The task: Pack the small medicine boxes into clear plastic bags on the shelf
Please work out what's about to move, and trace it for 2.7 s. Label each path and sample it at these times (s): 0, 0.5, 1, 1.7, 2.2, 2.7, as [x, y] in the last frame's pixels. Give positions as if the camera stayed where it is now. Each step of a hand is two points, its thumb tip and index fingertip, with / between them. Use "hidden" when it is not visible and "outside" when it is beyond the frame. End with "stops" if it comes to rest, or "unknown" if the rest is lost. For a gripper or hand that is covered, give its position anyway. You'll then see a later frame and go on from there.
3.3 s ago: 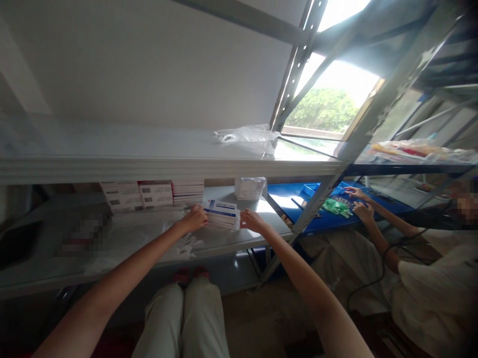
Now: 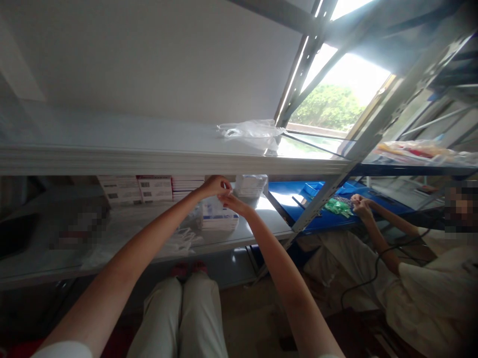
clear plastic bag: [214, 204] [206, 210] [210, 207] [212, 215] [213, 212] [215, 211]
left hand: [229, 192]/[231, 192] [217, 196]/[216, 195] [218, 191]/[218, 192] [220, 204]/[218, 207] [217, 204]/[222, 198] [207, 203]/[207, 207]

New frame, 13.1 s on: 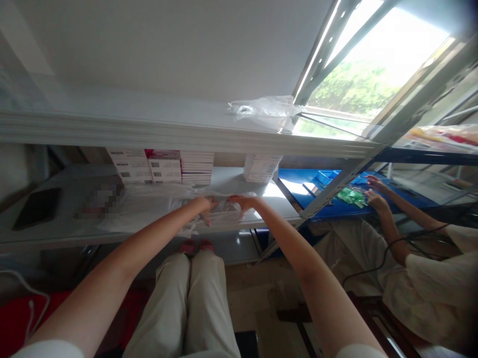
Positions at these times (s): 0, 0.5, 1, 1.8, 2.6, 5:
stack of white and blue medicine boxes: [224, 214] [215, 205] stops
clear plastic bag: [223, 211] [223, 205] [219, 202] [217, 203] [217, 204] [211, 204]
stack of white and blue medicine boxes: [197, 160] [197, 160] [197, 160] [197, 160] [197, 160] [213, 162]
right hand: [243, 220]/[226, 201] [229, 207]/[221, 198] [224, 195]/[215, 191] [240, 196]/[232, 192] [238, 193]/[237, 195] [236, 153]/[230, 153]

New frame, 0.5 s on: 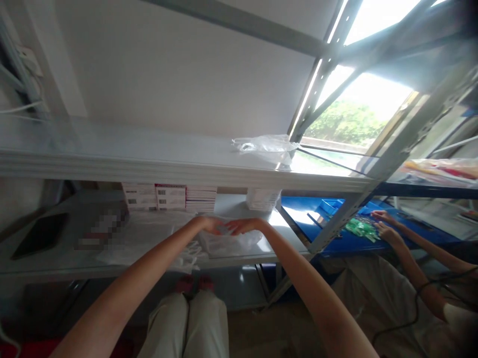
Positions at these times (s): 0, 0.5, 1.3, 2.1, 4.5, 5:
clear plastic bag: [228, 240] [224, 238] [221, 236] [221, 238] [217, 239] [217, 239]
stack of white and blue medicine boxes: [202, 193] [202, 193] [202, 193] [202, 193] [218, 193] [232, 225]
right hand: [233, 238]/[224, 228] [228, 225]/[219, 221] [244, 226]/[235, 222] [241, 224]/[240, 226] [240, 184]/[234, 184] [249, 219]/[245, 224]

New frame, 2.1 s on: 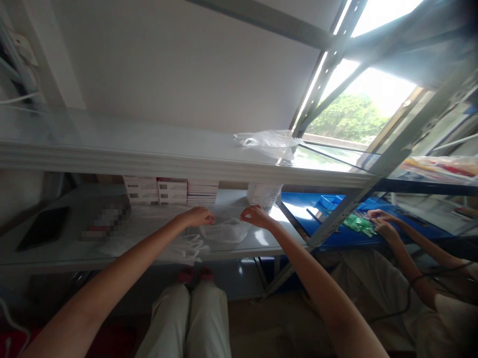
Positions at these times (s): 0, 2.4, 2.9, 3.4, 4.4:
stack of white and blue medicine boxes: [202, 187] [220, 187] [235, 219] [234, 225] [227, 222]
left hand: [212, 223]/[213, 223] [213, 188]/[209, 174] [226, 226]/[225, 202] [227, 233]/[219, 206] [212, 226]/[217, 212]
right hand: [243, 218]/[241, 220] [242, 179]/[236, 179] [250, 214]/[247, 218] unknown

